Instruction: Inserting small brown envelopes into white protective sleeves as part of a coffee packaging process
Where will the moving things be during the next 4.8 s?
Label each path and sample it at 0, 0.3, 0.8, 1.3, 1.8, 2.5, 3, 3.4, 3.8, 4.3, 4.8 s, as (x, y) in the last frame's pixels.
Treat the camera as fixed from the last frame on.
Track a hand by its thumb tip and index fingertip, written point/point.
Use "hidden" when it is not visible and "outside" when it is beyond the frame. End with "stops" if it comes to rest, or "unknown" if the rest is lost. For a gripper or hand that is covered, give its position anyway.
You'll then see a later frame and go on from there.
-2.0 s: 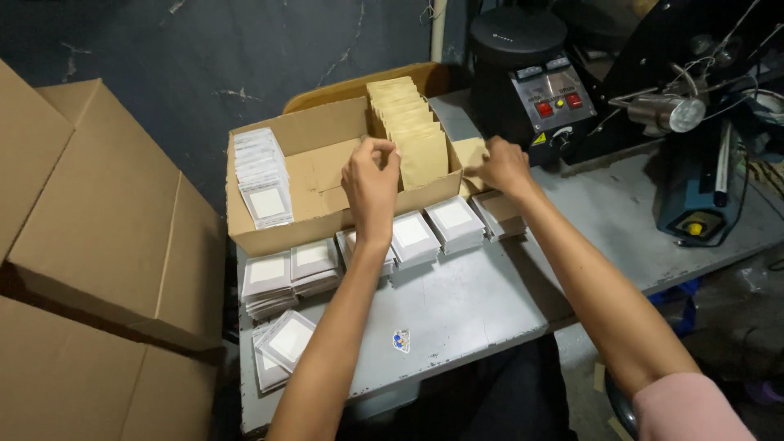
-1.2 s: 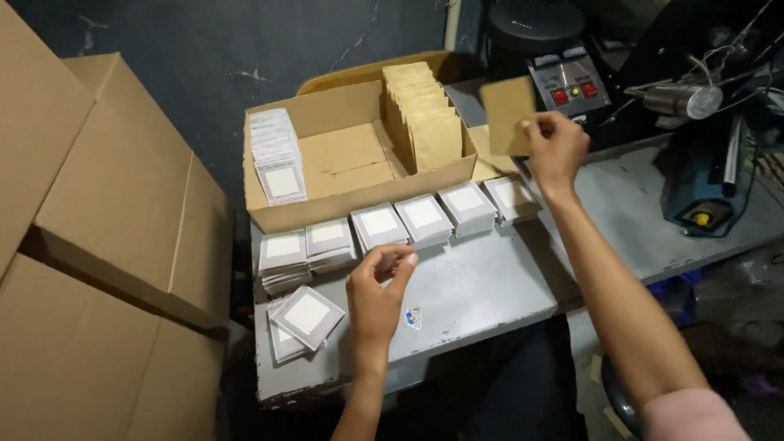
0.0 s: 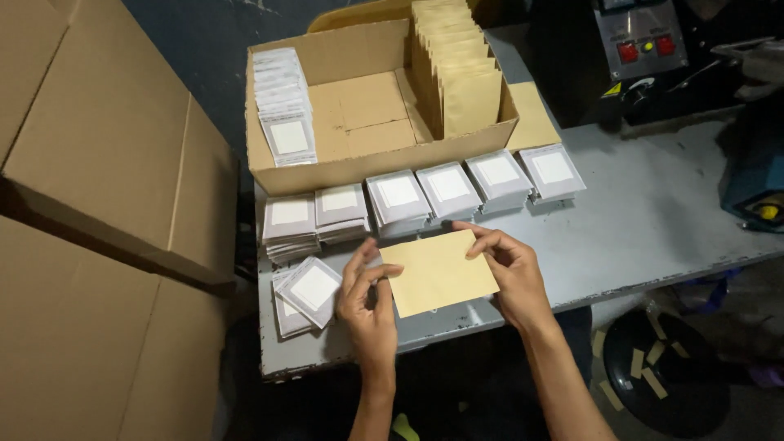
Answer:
brown paper envelope: (439, 272) (426, 281) (428, 281) (430, 270) (468, 280) (422, 261) (423, 262) (424, 261) (423, 260) (427, 259) (432, 258)
left hand: (382, 278)/(401, 271) (399, 278)/(385, 260) (392, 275)/(385, 265) (401, 276)/(400, 267) (406, 280)/(418, 266) (384, 274)/(387, 271) (382, 273)/(388, 272) (383, 270)/(388, 270) (382, 269)/(388, 270) (382, 270)/(388, 269) (383, 269)/(390, 264)
right hand: (472, 250)/(471, 260) (474, 250)/(460, 255) (449, 268)/(468, 276) (432, 287)/(437, 267) (473, 283)/(485, 266) (464, 263)/(470, 239) (464, 261)/(483, 227) (460, 260)/(477, 246) (456, 259)/(461, 244) (459, 256)/(464, 255) (468, 255)/(471, 258)

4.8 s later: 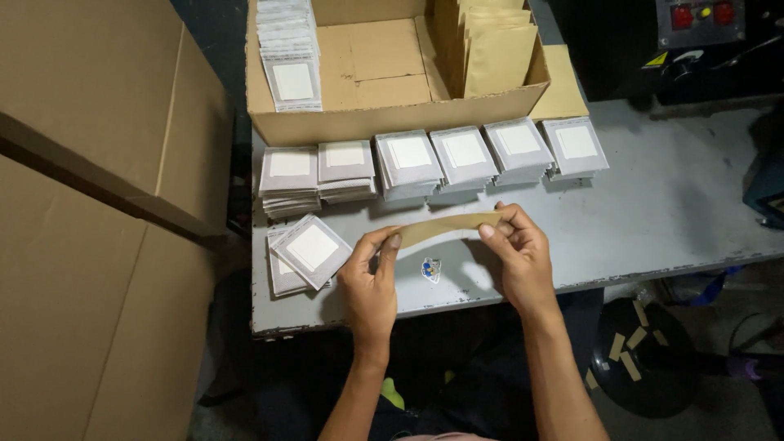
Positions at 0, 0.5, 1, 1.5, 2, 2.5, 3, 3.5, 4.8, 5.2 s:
brown paper envelope: (446, 225) (454, 227) (452, 235) (464, 227) (441, 240) (448, 235) (439, 233) (317, 286) (182, 296) (199, 279)
white coffee filter sachet: (312, 250) (312, 250) (312, 250) (312, 250) (312, 250) (312, 250) (312, 250) (312, 250) (304, 251) (346, 240)
left hand: (393, 232)/(401, 228) (406, 241)/(406, 234) (418, 239)/(413, 225) (422, 250)/(414, 236) (398, 240)/(398, 232) (398, 243)/(397, 234) (399, 284)/(322, 247) (348, 301)/(265, 256) (204, 275)/(131, 282) (222, 263)/(151, 272)
right hand: (484, 226)/(487, 229) (498, 219)/(486, 230) (497, 218)/(483, 230) (513, 211)/(497, 225) (488, 218)/(476, 236) (499, 221)/(484, 234) (477, 266)/(476, 232) (357, 364)/(347, 289) (283, 302)/(307, 226) (339, 261)/(350, 243)

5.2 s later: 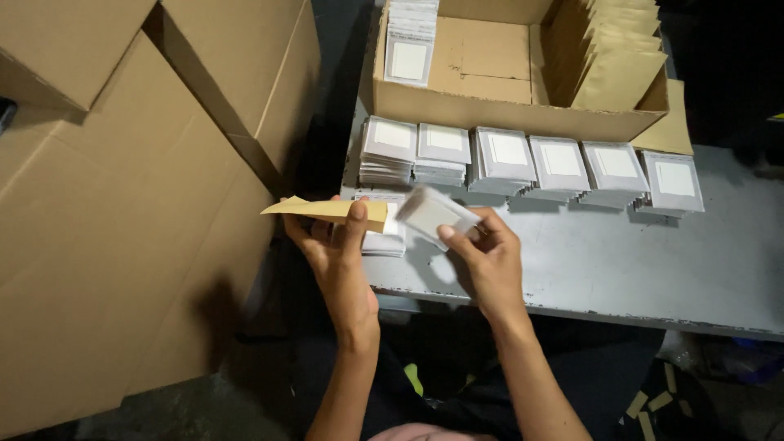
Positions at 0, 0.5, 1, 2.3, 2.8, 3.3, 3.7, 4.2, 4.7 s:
brown paper envelope: (328, 212) (388, 203) (413, 211) (495, 222) (518, 232) (492, 219) (505, 231) (588, 193) (688, 54)
white coffee filter sachet: (436, 217) (471, 230) (470, 236) hidden hidden hidden hidden hidden hidden
left hand: (362, 200)/(282, 197) (429, 186)/(339, 180) (465, 210)/(354, 185) (459, 218)/(441, 197) (501, 235)/(492, 219) (469, 217)/(465, 203) (489, 228)/(480, 212) (566, 184)/(567, 179) (653, 44)/(681, 26)
right hand: (440, 230)/(453, 217) (464, 231)/(477, 231) (458, 238)/(474, 231) (526, 233)/(534, 229) (533, 224)/(529, 211) (500, 263)/(511, 209) (526, 238)/(524, 217) (621, 196)/(610, 207) (739, 46)/(751, 49)

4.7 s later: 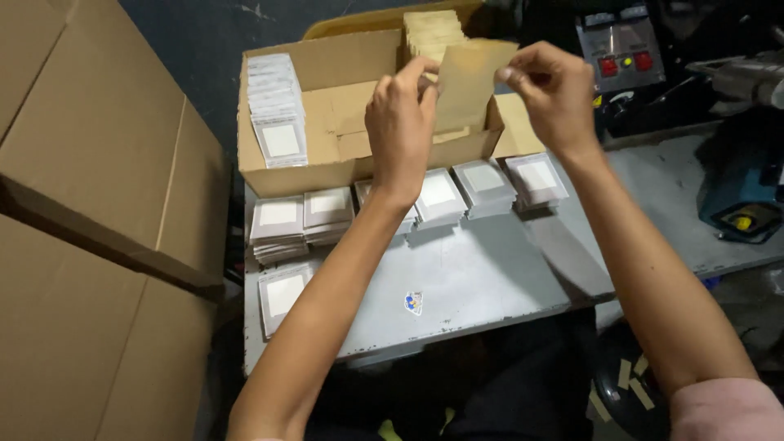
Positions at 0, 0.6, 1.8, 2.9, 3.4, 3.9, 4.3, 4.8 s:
brown paper envelope: (470, 86) (457, 114) stops
brown paper envelope: (514, 127) (514, 127) (515, 123) (439, 234) (401, 256) (399, 260) (397, 258) (410, 276)
left hand: (429, 90)/(440, 74) (414, 110)/(422, 121) (383, 181)/(371, 161) (413, 276)/(399, 269) (366, 267)/(367, 271) (359, 270)/(360, 264) (357, 268)/(354, 258) (355, 277)/(368, 276)
right hand: (501, 72)/(508, 73) (487, 99)/(493, 96) (515, 143)/(539, 114) (426, 262)/(439, 248) (433, 260)/(437, 245) (440, 256)/(440, 251) (430, 267)/(434, 246) (441, 264)/(442, 263)

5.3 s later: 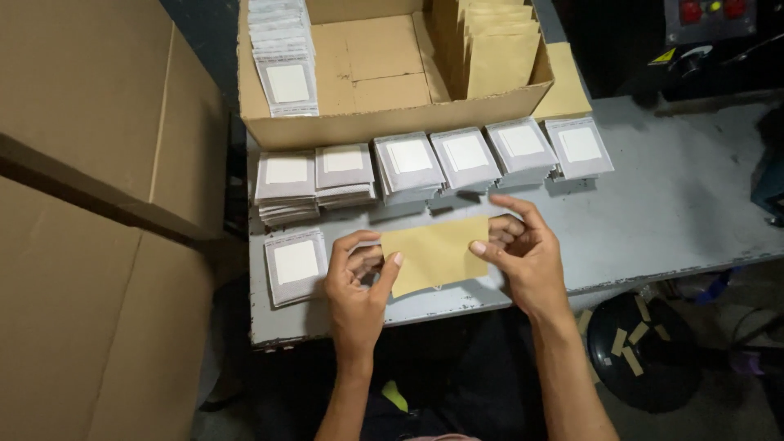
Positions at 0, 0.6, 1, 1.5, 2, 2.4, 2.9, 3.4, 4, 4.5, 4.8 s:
brown paper envelope: (436, 255) (433, 254) (439, 256) (481, 232) (468, 260) (453, 239) (435, 244) (430, 242) (433, 242) (430, 242) (438, 245)
left hand: (393, 258)/(375, 237) (391, 252)/(362, 232) (397, 254)/(366, 231) (422, 268)/(403, 240) (430, 287)/(436, 267) (391, 282)/(412, 235) (398, 260)/(378, 222) (388, 252)/(390, 250) (391, 253)/(394, 247) (378, 250)/(388, 253) (389, 252)/(398, 252)
right hand: (472, 249)/(494, 198) (481, 232)/(503, 196) (456, 257)/(467, 213) (470, 247)/(478, 225) (451, 270)/(467, 265) (501, 228)/(486, 210) (466, 249)/(469, 236) (469, 248)/(492, 227) (464, 249)/(481, 228) (471, 240)/(471, 238) (478, 239)/(475, 242)

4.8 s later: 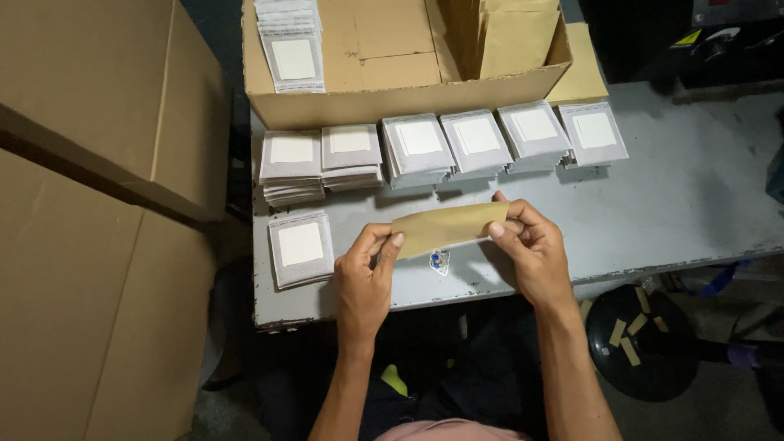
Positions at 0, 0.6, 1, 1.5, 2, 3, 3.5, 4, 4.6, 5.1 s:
brown paper envelope: (448, 229) (449, 237) (462, 227) (463, 230) (463, 220) (195, 303) (170, 309) (173, 295) (328, 228) (352, 229)
white coffee filter sachet: (301, 246) (301, 246) (301, 246) (301, 246) (301, 246) (301, 246) (300, 247) (337, 226) (446, 220) (443, 231)
left hand: (398, 235)/(407, 236) (403, 239)/(406, 236) (425, 252)/(419, 237) (412, 246)/(415, 241) (384, 281)/(338, 249) (203, 297)/(136, 299) (172, 302)/(111, 320) (174, 285)/(115, 301) (341, 212)/(266, 223) (368, 216)/(291, 225)
right hand: (489, 224)/(486, 227) (490, 220)/(482, 232) (516, 213)/(499, 222) (507, 214)/(495, 222) (503, 249)/(504, 226) (331, 271)/(340, 257) (259, 293)/(298, 219) (313, 260)/(327, 237) (436, 239)/(458, 229) (427, 245)/(442, 238)

